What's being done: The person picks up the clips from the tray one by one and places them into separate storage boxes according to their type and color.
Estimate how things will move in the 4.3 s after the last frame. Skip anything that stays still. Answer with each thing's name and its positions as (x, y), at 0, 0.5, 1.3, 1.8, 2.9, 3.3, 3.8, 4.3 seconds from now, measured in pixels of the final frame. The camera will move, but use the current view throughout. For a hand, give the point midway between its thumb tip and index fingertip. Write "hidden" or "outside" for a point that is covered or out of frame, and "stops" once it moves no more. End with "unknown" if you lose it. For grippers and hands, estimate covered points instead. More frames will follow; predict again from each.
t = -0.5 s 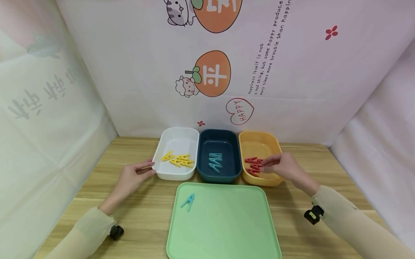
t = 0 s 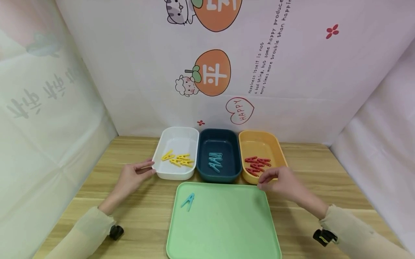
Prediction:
light blue clothespin: (189, 201) (189, 201) (189, 201) (189, 200) (191, 202) (191, 201) (204, 204) (211, 206)
right hand: (261, 185) (239, 206) (206, 208) (196, 206) (200, 202) (196, 205) (210, 207) (221, 209)

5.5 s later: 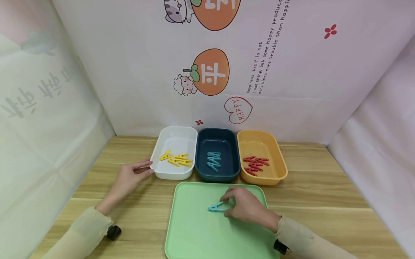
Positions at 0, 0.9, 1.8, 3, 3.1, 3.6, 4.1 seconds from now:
light blue clothespin: (217, 208) (221, 207) (228, 194) (224, 159) (224, 159) (223, 158) (225, 164)
right hand: (226, 209) (229, 207) (237, 194) (234, 160) (234, 159) (232, 158) (235, 154)

